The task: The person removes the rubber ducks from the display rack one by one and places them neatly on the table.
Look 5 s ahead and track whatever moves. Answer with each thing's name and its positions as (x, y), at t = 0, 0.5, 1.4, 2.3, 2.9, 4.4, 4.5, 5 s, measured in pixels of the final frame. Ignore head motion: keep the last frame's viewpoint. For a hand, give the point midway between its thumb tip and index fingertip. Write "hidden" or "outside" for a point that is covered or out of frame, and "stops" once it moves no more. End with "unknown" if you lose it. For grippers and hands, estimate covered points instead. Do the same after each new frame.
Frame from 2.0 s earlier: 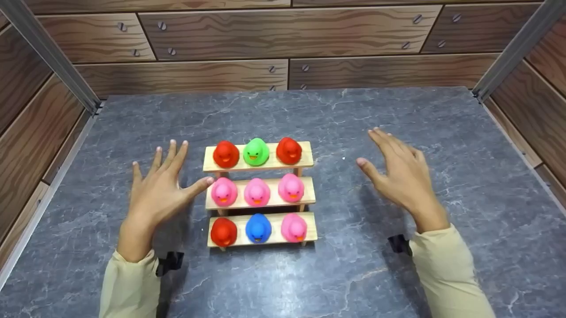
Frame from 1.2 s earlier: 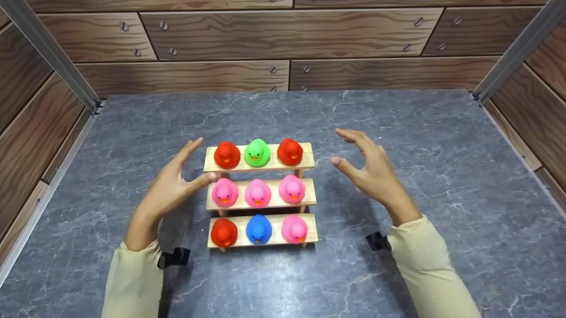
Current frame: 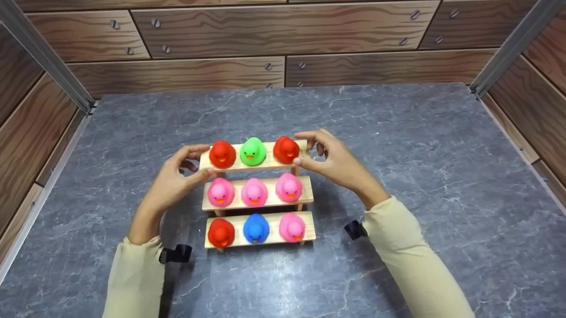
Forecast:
red rubber duck: (286, 150) (286, 150) (289, 149) (325, 148) (330, 160) (326, 174) stops
right hand: (302, 154) (296, 155) (298, 154) (334, 155) (338, 167) (335, 179) stops

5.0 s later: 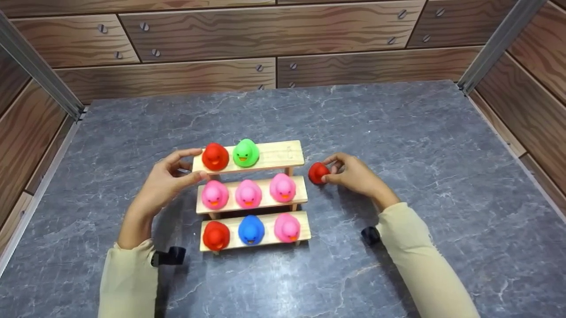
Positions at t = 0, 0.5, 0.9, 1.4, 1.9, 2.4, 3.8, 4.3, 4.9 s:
right hand: (330, 175) (334, 169) (330, 165) (317, 161) (299, 156) (279, 153) (253, 158) (253, 157) (259, 156)

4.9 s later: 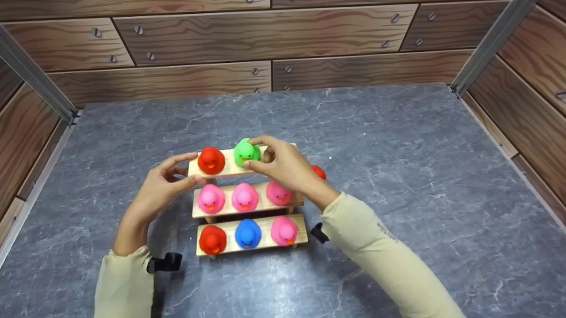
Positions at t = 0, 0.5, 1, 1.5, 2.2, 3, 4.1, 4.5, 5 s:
green rubber duck: (247, 153) (276, 147) (301, 147) (318, 151) (333, 165) (341, 172) stops
right hand: (255, 159) (286, 154) (310, 154) (327, 158) (342, 172) (350, 179) (349, 181) (350, 178) (362, 161)

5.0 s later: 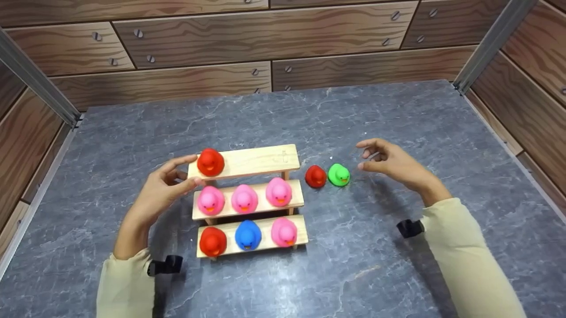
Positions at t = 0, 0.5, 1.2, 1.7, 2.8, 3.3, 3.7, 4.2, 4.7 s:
right hand: (363, 161) (369, 154) (356, 147) (338, 147) (283, 158) (259, 159) (244, 161) (232, 160) (223, 166)

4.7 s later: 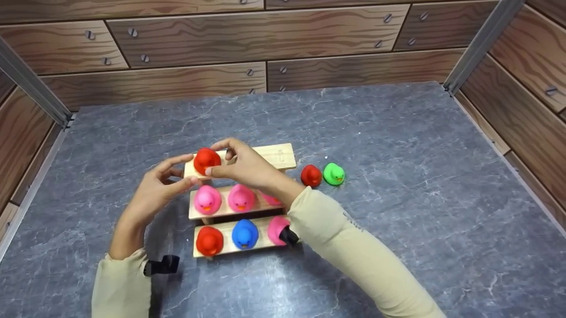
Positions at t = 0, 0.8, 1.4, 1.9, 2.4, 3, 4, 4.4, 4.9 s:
red rubber duck: (207, 162) (207, 161) (207, 161) (208, 161) (221, 153) (244, 147) (304, 122) (328, 126) (353, 138)
right hand: (220, 166) (216, 166) (215, 165) (217, 166) (231, 158) (253, 152) (315, 129) (338, 133) (363, 143)

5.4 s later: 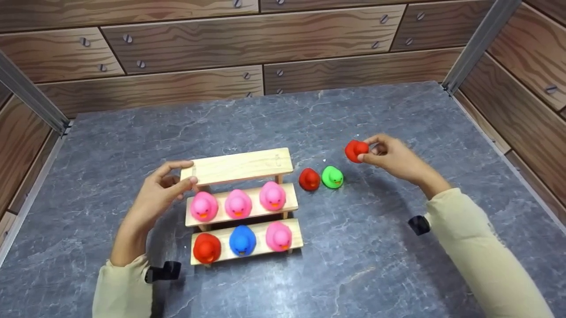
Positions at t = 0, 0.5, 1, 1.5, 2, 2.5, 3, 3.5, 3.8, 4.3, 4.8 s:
red rubber duck: (356, 151) (357, 164) (356, 173) stops
right hand: (365, 157) (366, 169) (366, 178) (364, 179) (364, 181) (367, 174) (352, 177) (332, 187) (318, 192) (295, 198) (286, 200)

